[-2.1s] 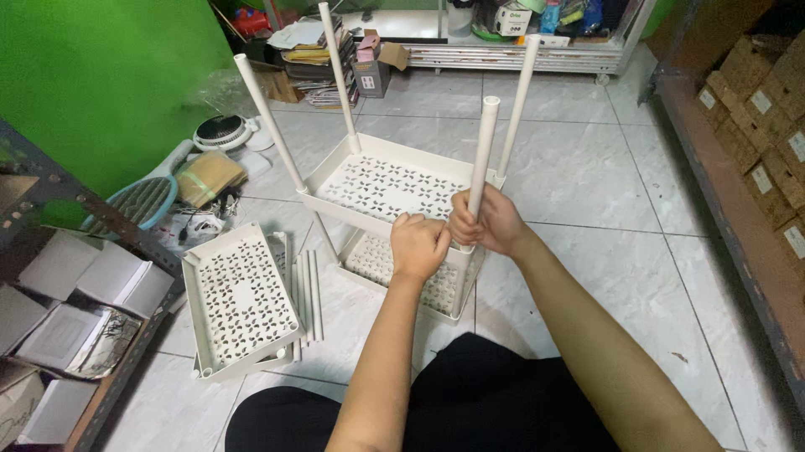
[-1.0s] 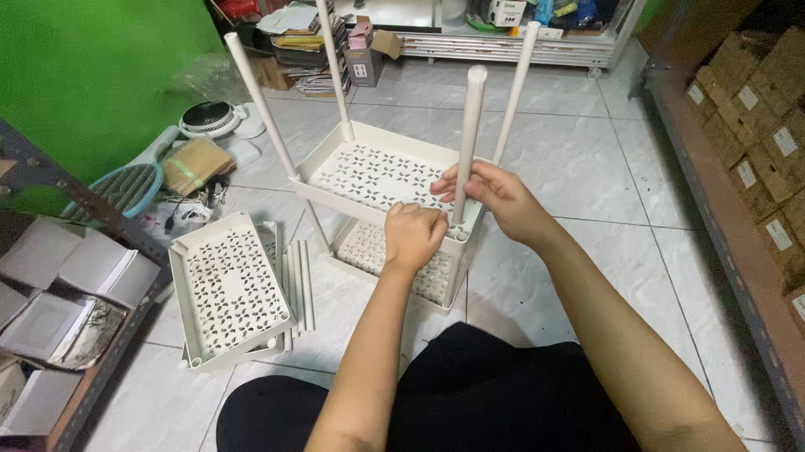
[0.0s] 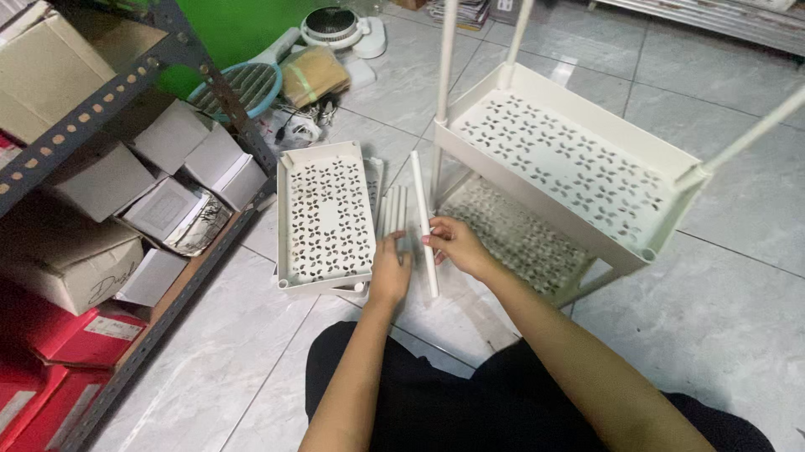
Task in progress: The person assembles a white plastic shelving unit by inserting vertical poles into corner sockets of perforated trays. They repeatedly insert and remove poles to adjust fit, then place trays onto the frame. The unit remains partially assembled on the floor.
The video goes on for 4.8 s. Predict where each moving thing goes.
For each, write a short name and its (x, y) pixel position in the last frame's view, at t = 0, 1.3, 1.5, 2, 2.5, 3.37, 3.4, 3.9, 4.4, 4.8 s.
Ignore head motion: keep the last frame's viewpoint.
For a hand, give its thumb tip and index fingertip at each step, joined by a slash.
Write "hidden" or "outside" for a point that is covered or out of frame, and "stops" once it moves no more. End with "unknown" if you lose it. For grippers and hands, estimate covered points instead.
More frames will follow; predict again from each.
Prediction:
white plastic shelving unit: (560, 182) (560, 182) (560, 182) (560, 182) (560, 182) (572, 165) (573, 164) (566, 161) (568, 163) (561, 156)
white plastic pole: (761, 126) (761, 126) (761, 126) (761, 126) (761, 126) outside outside outside (782, 137) (754, 136)
white plastic pole: (521, 28) (521, 28) (521, 28) (521, 28) (521, 28) outside outside outside outside outside
left hand: (405, 255)/(400, 234) (409, 249)/(404, 229) (411, 246)/(407, 222) (460, 215)/(453, 179) (578, 227)/(579, 180) (562, 226)/(570, 230) (563, 228)/(570, 231) (549, 219)/(552, 224) (570, 230)/(561, 226) (589, 224)/(575, 221)
right hand: (425, 239)/(425, 228) (412, 248)/(422, 228) (415, 244)/(432, 217) (458, 219)/(490, 171) (613, 221)/(680, 157) (571, 250)/(607, 245) (570, 249)/(606, 244) (602, 243)/(629, 226) (588, 242)/(604, 225) (585, 237)/(598, 219)

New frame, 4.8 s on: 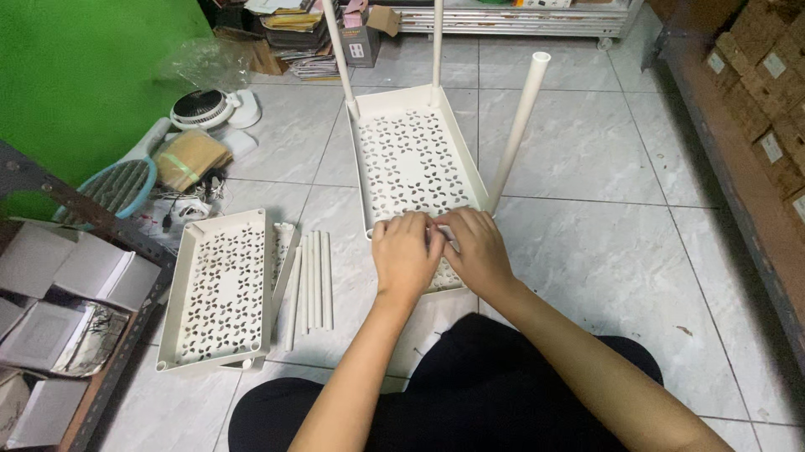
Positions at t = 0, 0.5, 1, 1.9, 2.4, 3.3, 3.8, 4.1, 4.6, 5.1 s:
white plastic pole: (516, 132) (514, 139) (498, 144) (483, 165) (478, 161) (475, 164) stops
white plastic pole: (438, 40) (463, 50) (503, 52) stops
left hand: (438, 228)/(428, 229) (434, 225)/(420, 232) (436, 220)/(427, 231) (425, 226)/(418, 237) (423, 226)/(415, 237) stops
right hand: (441, 240)/(443, 222) (481, 204)/(497, 185) (494, 181)/(472, 206) (464, 201)/(455, 218) (486, 175)/(473, 221) (478, 160)/(470, 211) (473, 182)/(455, 211) (483, 170)/(468, 213) (440, 227)/(456, 214) (453, 224)/(444, 216)

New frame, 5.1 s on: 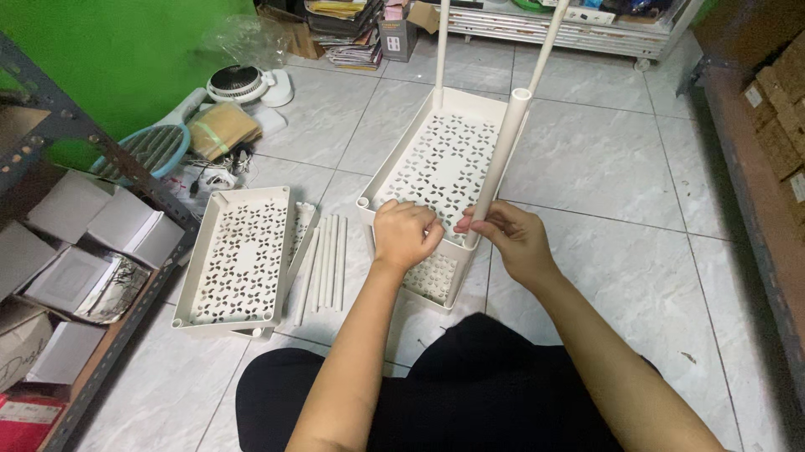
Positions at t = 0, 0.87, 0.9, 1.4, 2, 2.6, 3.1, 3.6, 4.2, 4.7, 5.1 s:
white plastic pole: (498, 163) (497, 168) (498, 168) (497, 168) (476, 159) (367, 171) (344, 255) (352, 264) (346, 259) stops
left hand: (438, 223)/(429, 229) (439, 223)/(431, 230) (439, 223)/(431, 229) (440, 223)/(432, 228) (441, 223)/(431, 230) (336, 219)/(340, 203) (323, 270)/(321, 256) (340, 282)/(333, 253) (338, 284)/(321, 254) (353, 235)/(327, 201) (449, 225)/(444, 194)
right hand: (475, 222)/(467, 213) (476, 238)/(464, 219) (477, 238)/(464, 219) (466, 242)/(472, 223) (479, 226)/(463, 211) (376, 257)/(373, 238) (346, 292)/(346, 285) (355, 295)/(357, 289) (343, 295)/(351, 259) (357, 249)/(358, 188) (478, 196)/(470, 168)

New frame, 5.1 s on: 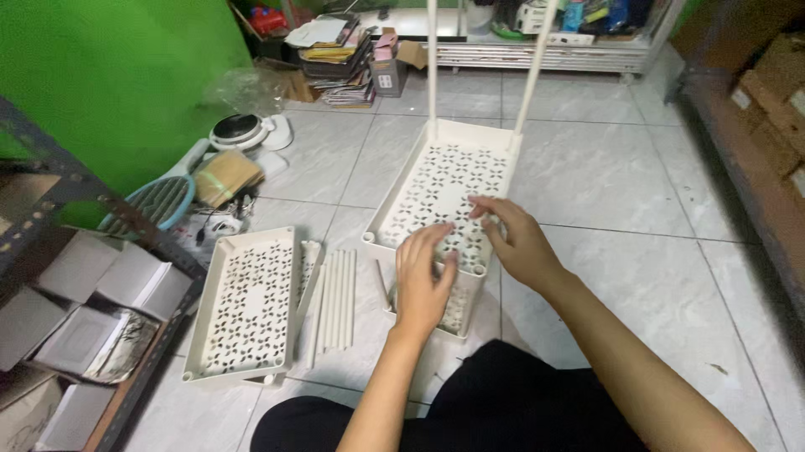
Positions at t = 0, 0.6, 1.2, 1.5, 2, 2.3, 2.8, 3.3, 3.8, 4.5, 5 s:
white plastic shelving unit: (444, 207) (446, 205) (450, 207) (454, 212) (462, 215) (460, 216) (453, 218) (442, 220) (444, 212) (459, 202) (458, 200)
white plastic pole: (535, 63) (561, 66) (585, 78) (600, 96) (620, 121) (615, 141) (597, 166) (556, 184) (525, 190) (466, 186) (456, 184)
left hand: (455, 257)/(447, 227) (450, 265)/(441, 265) (448, 248)/(432, 260) (460, 244)/(450, 242) (451, 245)/(439, 244) (468, 241)/(457, 239) (453, 240)/(447, 239) (464, 251)/(460, 245) (468, 261)/(469, 251) (459, 266)/(459, 257) (474, 215)/(474, 220)
right hand: (480, 225)/(469, 198) (458, 277)/(460, 263) (482, 235)/(488, 223) (469, 238)/(475, 230) (490, 236)/(509, 227) (477, 243)/(493, 237) (498, 251)/(498, 243) (529, 272)/(535, 258) (498, 268)/(506, 259) (468, 270)/(479, 255) (474, 270)/(492, 258)

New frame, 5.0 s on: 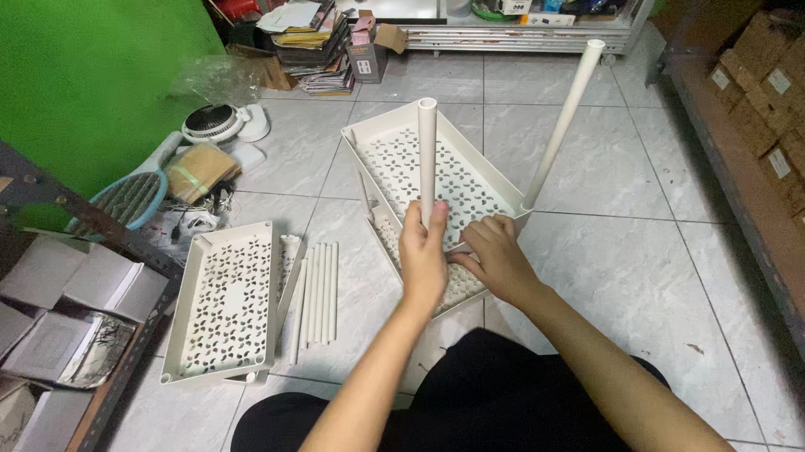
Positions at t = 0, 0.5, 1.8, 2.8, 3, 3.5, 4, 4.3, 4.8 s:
white plastic pole: (428, 176) (424, 173) (428, 175) (419, 173) (421, 172) (418, 171) (420, 173) (419, 171) (390, 160)
left hand: (445, 207)/(447, 212) (431, 200)/(420, 229) (435, 211)/(434, 227) (426, 217)/(429, 212) (422, 201)/(434, 222) (398, 189)/(424, 224) (429, 235)/(422, 224) (423, 230)/(430, 216) (400, 214)/(416, 198)

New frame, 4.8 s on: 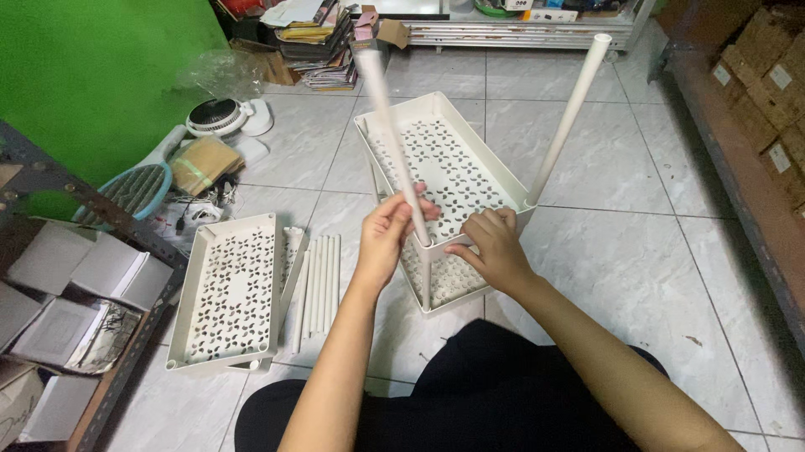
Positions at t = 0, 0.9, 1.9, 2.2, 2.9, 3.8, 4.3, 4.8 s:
white plastic pole: (396, 148) (341, 254) (338, 278) stops
left hand: (406, 203)/(422, 187) (344, 277)/(338, 270) (346, 304)/(338, 283) (342, 304)/(332, 281) (345, 269)/(330, 245) (465, 244)/(462, 233) (464, 238)/(462, 230) (429, 236)/(424, 234)
right hand: (445, 253)/(464, 237) (352, 285)/(352, 260) (358, 315)/(359, 282) (356, 316)/(358, 282) (357, 291)/(358, 248) (493, 236)/(498, 213) (472, 238)/(476, 229) (502, 226)/(516, 212)

